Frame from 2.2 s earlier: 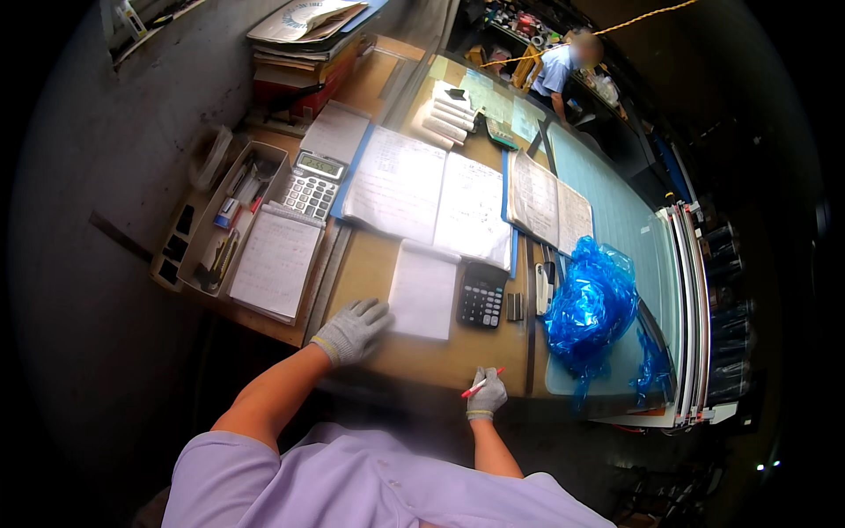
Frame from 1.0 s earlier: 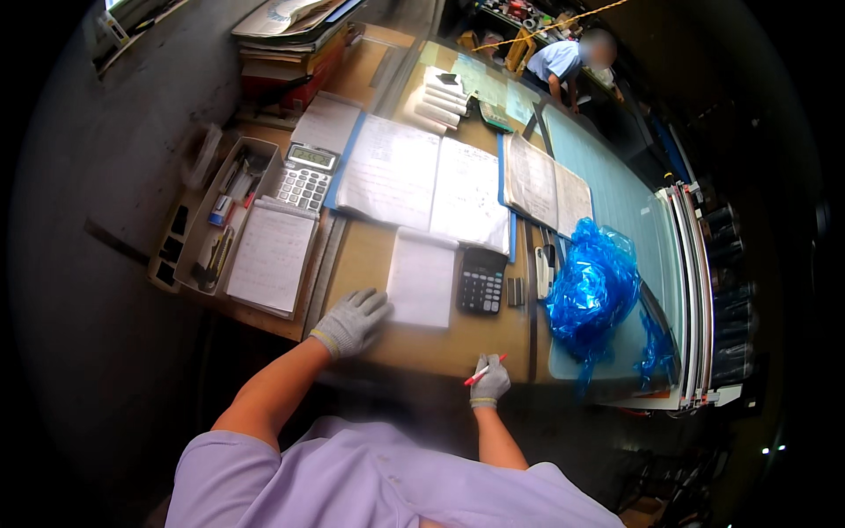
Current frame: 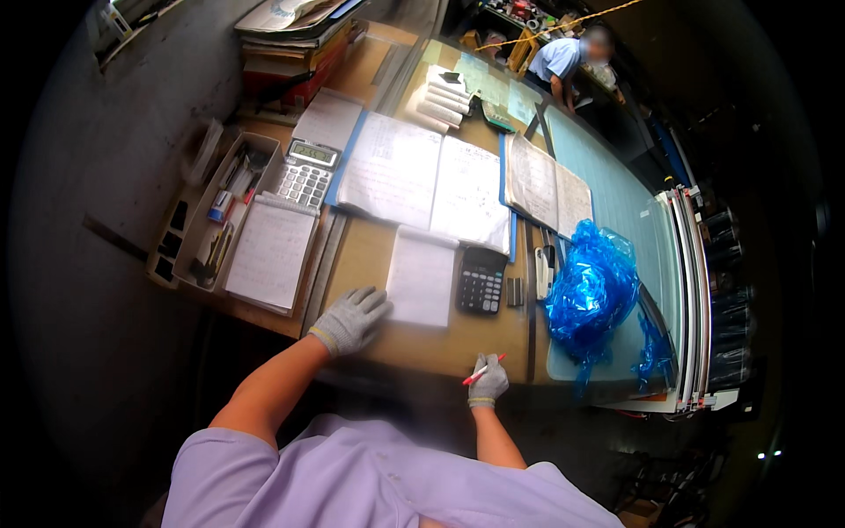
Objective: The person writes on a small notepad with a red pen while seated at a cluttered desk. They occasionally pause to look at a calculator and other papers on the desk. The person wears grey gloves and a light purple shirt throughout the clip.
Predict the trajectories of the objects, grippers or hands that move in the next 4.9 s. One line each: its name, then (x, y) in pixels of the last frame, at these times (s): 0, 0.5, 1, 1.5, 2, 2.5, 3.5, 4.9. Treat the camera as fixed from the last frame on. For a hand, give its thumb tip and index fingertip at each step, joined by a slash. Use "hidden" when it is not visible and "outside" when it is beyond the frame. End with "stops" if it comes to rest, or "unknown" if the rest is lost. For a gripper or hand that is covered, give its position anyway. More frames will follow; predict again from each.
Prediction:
red and white pen: (483, 370) (483, 370) (490, 373) (426, 313) (433, 316) (443, 321) (443, 320) (425, 324)
right hand: (480, 356)/(484, 364) (481, 356)/(485, 362) (490, 352)/(495, 348) (412, 300)/(413, 293) (414, 303)/(417, 302) (424, 308)/(427, 309) (423, 310)/(423, 311) (426, 303)/(421, 298)

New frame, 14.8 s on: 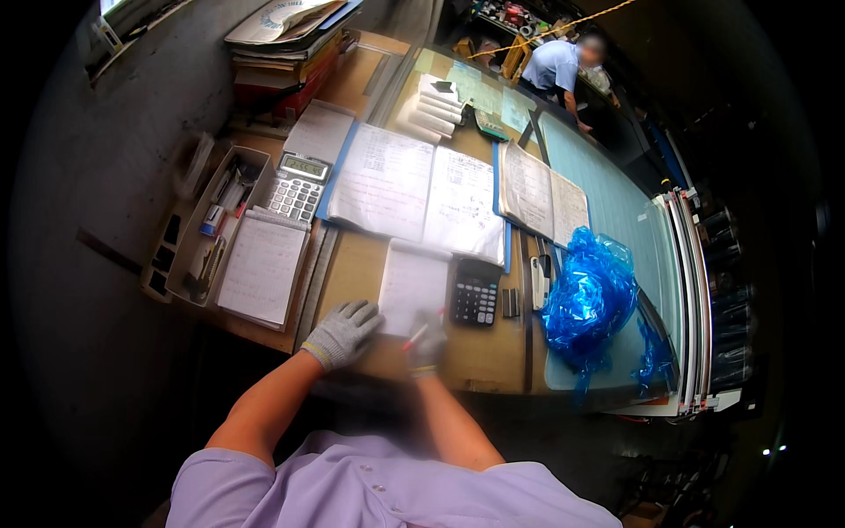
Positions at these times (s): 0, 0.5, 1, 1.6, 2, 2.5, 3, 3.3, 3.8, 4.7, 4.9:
red and white pen: (422, 330) (423, 330) (421, 330) (422, 331) (422, 329) (423, 342) (433, 336) (499, 284) (468, 388) stops
right hand: (418, 316)/(415, 312) (418, 315)/(417, 312) (418, 317)/(417, 312) (416, 317)/(418, 313) (413, 317)/(416, 314) (417, 317)/(422, 306) (425, 312)/(425, 303) (490, 272)/(476, 275) (464, 377)/(469, 373) (472, 381)/(477, 383) (470, 382)/(475, 385)

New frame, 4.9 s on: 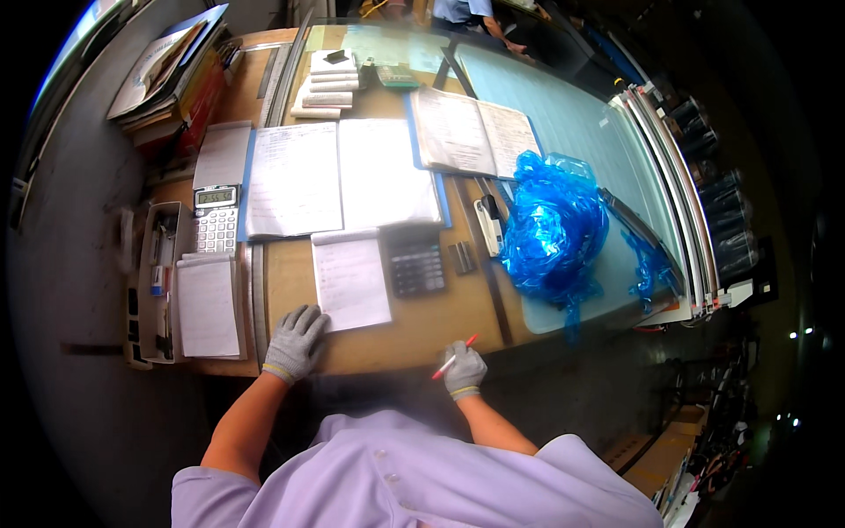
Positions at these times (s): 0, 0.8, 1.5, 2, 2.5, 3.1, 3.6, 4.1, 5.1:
red and white pen: (454, 356) (448, 358) (450, 356) (454, 351) (458, 347) (457, 348) (457, 349) (457, 347) (372, 316)
right hand: (448, 349)/(454, 351) (443, 353)/(449, 352) (443, 348)/(448, 347) (446, 344)/(452, 343) (451, 340)/(457, 342) (450, 340)/(457, 343) (450, 339)/(457, 339) (451, 338)/(458, 339) (353, 308)/(355, 302)

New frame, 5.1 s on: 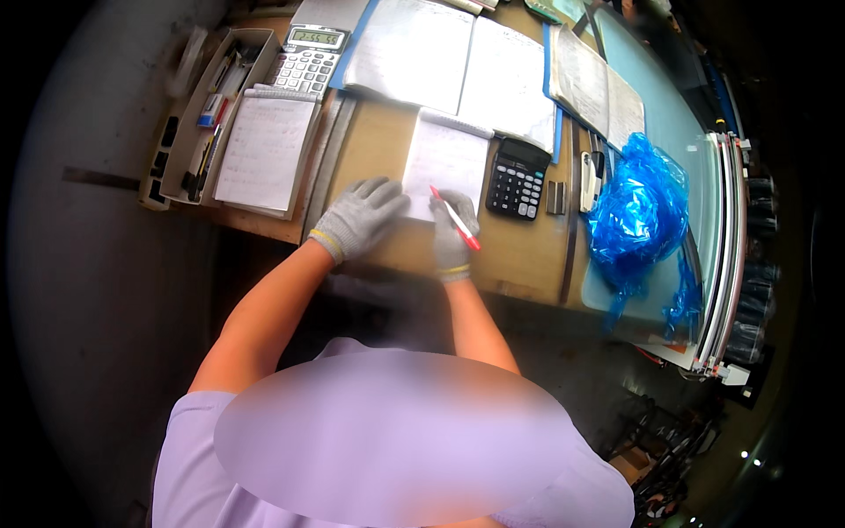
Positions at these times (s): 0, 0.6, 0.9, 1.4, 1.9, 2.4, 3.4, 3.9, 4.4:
red and white pen: (454, 218) (450, 216) (449, 217) (437, 212) (520, 159) (583, 106) (587, 124) (586, 125) (598, 122)
right hand: (438, 203)/(440, 197) (430, 198)/(429, 200) (430, 199)/(430, 202) (422, 199)/(424, 202) (510, 152)/(495, 158) (580, 99)/(571, 114) (580, 119)/(571, 130) (580, 120)/(570, 131) (595, 117)/(583, 128)

